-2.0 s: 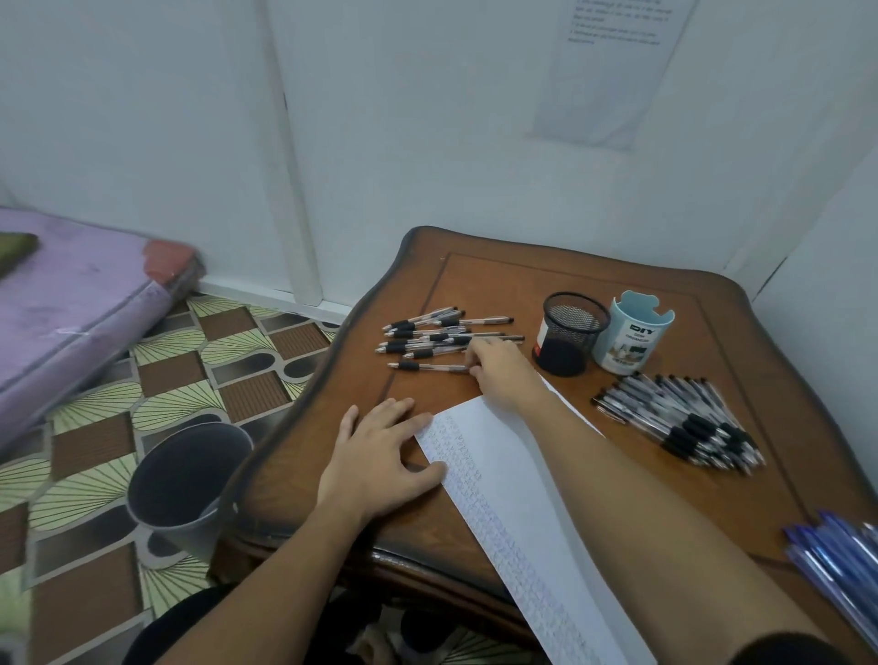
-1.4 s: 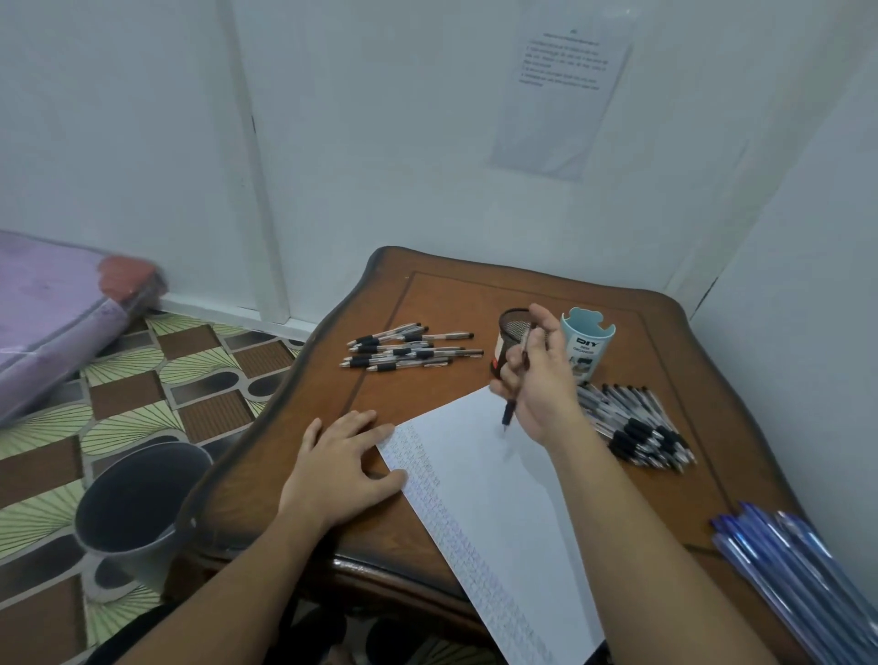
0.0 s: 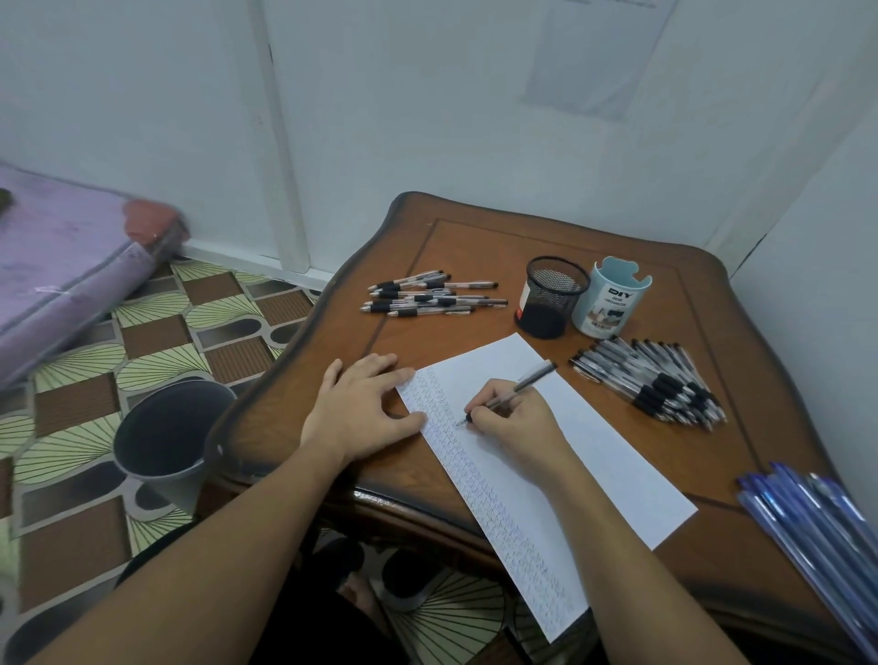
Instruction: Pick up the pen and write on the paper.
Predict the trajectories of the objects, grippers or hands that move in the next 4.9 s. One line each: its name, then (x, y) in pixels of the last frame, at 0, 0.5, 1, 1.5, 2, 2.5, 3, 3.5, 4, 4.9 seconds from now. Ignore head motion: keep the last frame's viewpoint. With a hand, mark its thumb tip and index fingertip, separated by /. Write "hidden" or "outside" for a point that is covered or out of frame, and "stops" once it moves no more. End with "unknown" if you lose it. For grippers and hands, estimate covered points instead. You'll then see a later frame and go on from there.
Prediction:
clear pen with black grip: (509, 392) (509, 400) (512, 398) (512, 400) (513, 399) (518, 396) (535, 373) (534, 356) (630, 352) hidden
right hand: (470, 413)/(466, 419) (471, 420)/(473, 431) (474, 415)/(472, 426) (471, 417)/(470, 427) (473, 416)/(471, 427) (477, 416)/(474, 428) (502, 379)/(504, 362) (512, 364)/(518, 335) (642, 364)/(634, 350) (476, 326)/(459, 304)

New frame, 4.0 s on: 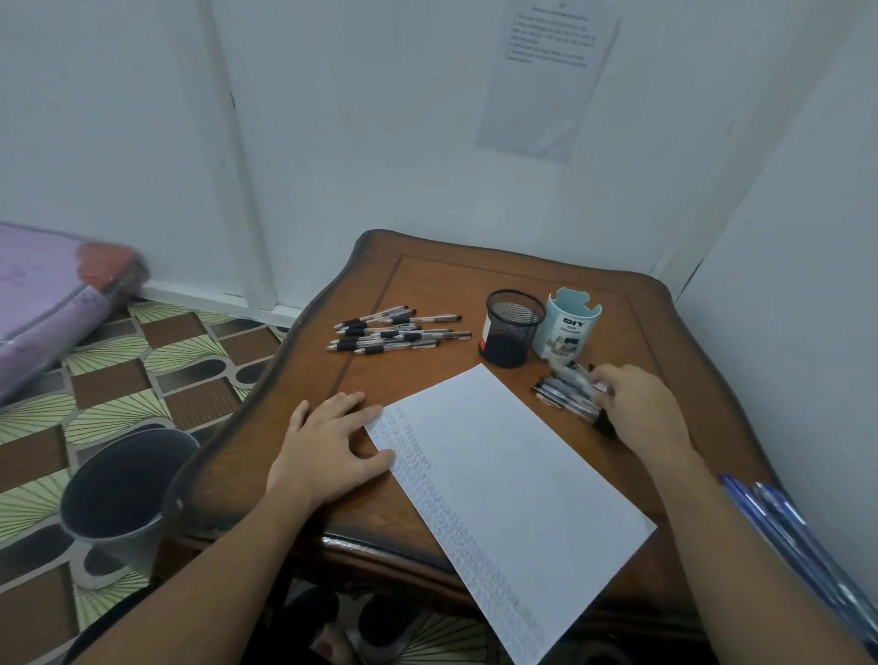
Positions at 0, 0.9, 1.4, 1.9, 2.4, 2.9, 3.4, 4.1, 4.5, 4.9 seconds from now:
clear pen with black grip: (397, 347) (397, 347) (407, 343) (494, 399) (489, 407) (482, 434) stops
right hand: (597, 389)/(589, 375) (441, 359)/(424, 338) (433, 341)/(432, 341) (480, 334)/(481, 337) (475, 383)/(464, 408) (445, 448)/(435, 453) (443, 454)/(435, 463) stops

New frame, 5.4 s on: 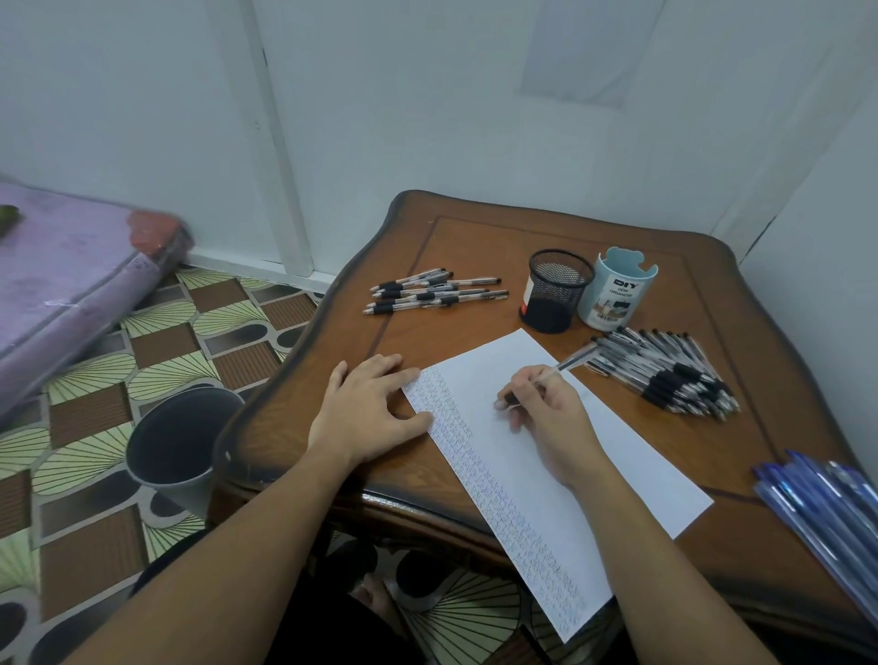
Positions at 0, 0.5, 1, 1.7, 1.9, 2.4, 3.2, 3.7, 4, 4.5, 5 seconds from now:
clear pen with black grip: (545, 377) (542, 364) (638, 331) hidden hidden hidden hidden hidden hidden hidden hidden
clear pen with black grip: (466, 293) (466, 293) (466, 293) (466, 293) (466, 293) (450, 295) (534, 384) (532, 403) stops
right hand: (516, 377)/(506, 380) (522, 369)/(546, 330) (660, 344)/(652, 333) (530, 326)/(514, 315) (491, 311)/(479, 276) (476, 300)/(467, 303) (507, 371)/(483, 374) (494, 407)/(480, 414) (491, 424)/(484, 435) stops

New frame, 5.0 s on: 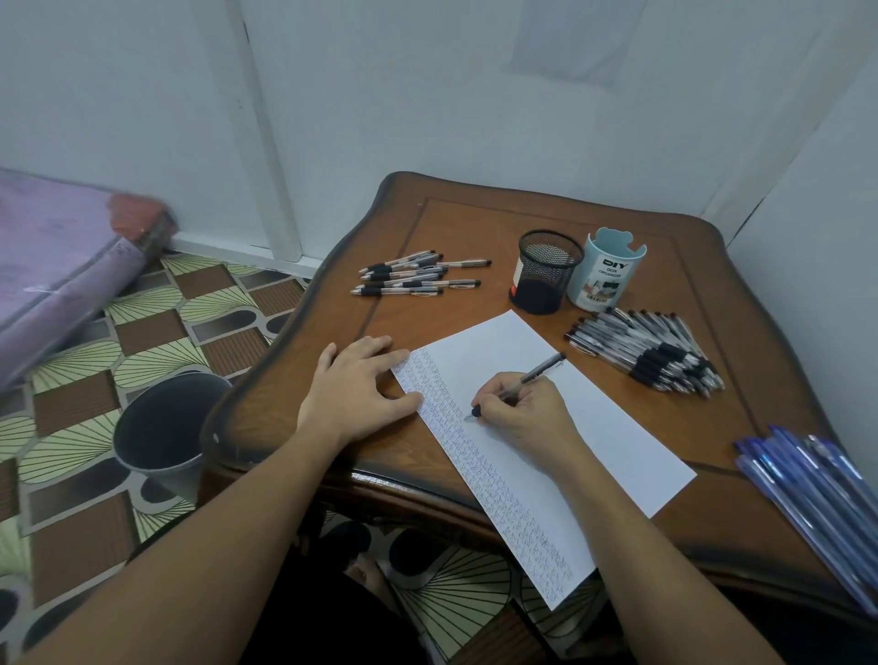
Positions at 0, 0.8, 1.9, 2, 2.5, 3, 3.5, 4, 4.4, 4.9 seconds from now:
clear pen with black grip: (517, 385) (519, 386) (543, 340) (557, 330) (599, 358) (611, 370) stops
clear pen with black grip: (397, 291) (397, 291) (397, 291) (397, 291) (397, 291) (397, 291) (407, 289) (522, 324) (528, 348) (526, 378)
right hand: (483, 401)/(474, 413) (483, 401)/(474, 414) (513, 345)/(509, 356) (530, 343)/(541, 331) (632, 370)/(614, 362) (470, 303)/(456, 281) (434, 280)/(429, 285) (512, 250)/(508, 260) (553, 315)/(500, 338) (485, 395)/(479, 405)

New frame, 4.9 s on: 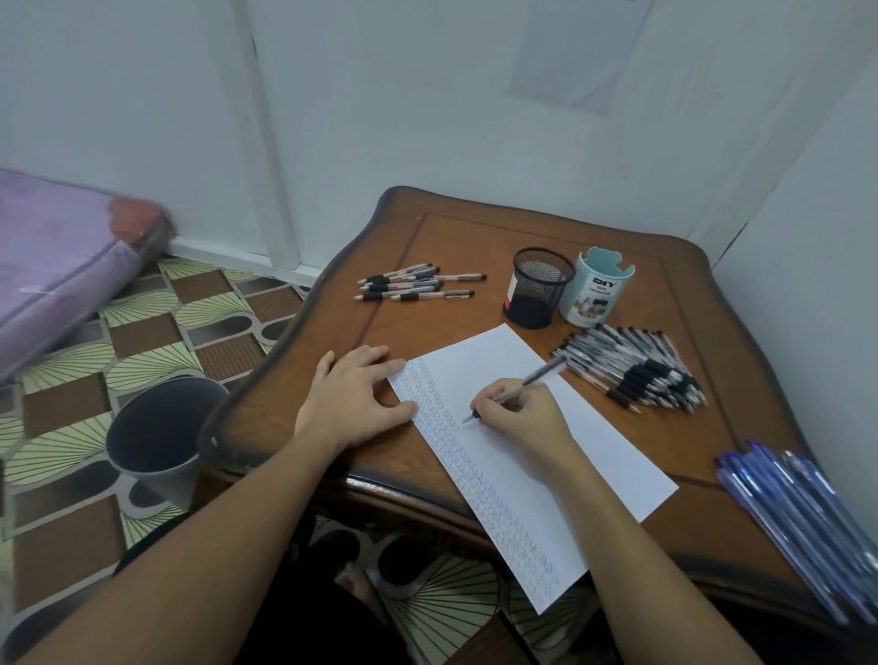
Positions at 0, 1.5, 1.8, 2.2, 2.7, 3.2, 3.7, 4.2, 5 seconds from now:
clear pen with black grip: (517, 389) (513, 402) (514, 402) (517, 401) (537, 374) (530, 364) (590, 347) hidden hidden
clear pen with black grip: (434, 296) (434, 296) (434, 296) (434, 296) (434, 296) (434, 296) (434, 296) (434, 296) (449, 287)
right hand: (478, 405)/(472, 414) (474, 418)/(468, 428) (475, 418)/(468, 428) (477, 416)/(470, 428) (510, 374)/(491, 389) (507, 376)/(528, 334) (617, 366)/(605, 357) (554, 343)/(543, 335) (451, 286)/(458, 284)

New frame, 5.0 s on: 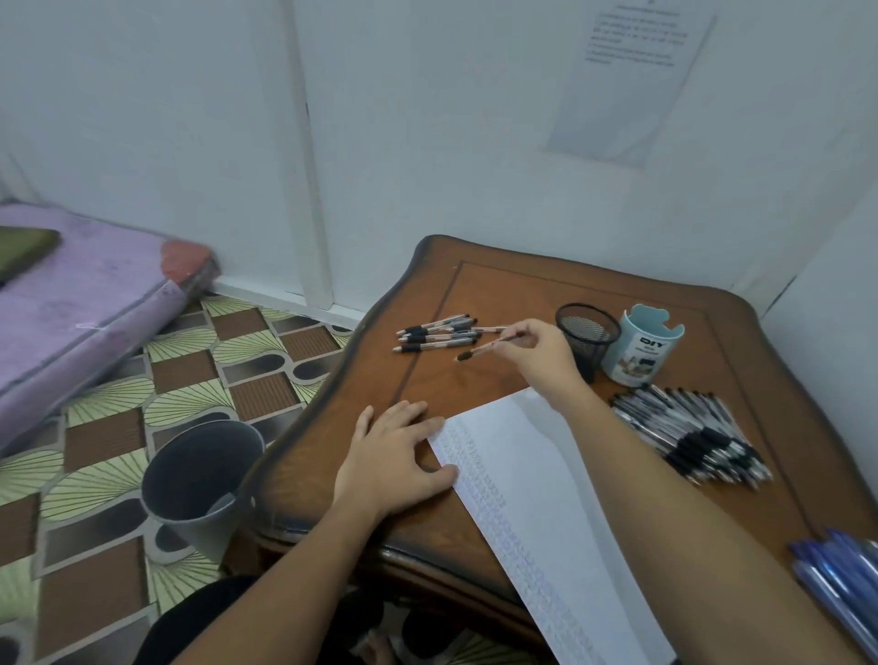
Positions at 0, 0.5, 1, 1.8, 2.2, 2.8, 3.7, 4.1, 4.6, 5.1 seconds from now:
clear pen with black grip: (492, 344) (582, 391) (584, 465) (565, 480) (562, 480) (568, 478) (568, 475) (579, 449) (584, 447) (623, 406)
right hand: (495, 343)/(502, 342) (563, 348)/(566, 341) (534, 463)/(537, 467) (520, 500)/(512, 507) (517, 499)/(510, 507) (521, 499)/(514, 507) (525, 490)/(517, 500) (546, 458)/(575, 408) (560, 453)/(578, 413) (620, 432)/(626, 417)

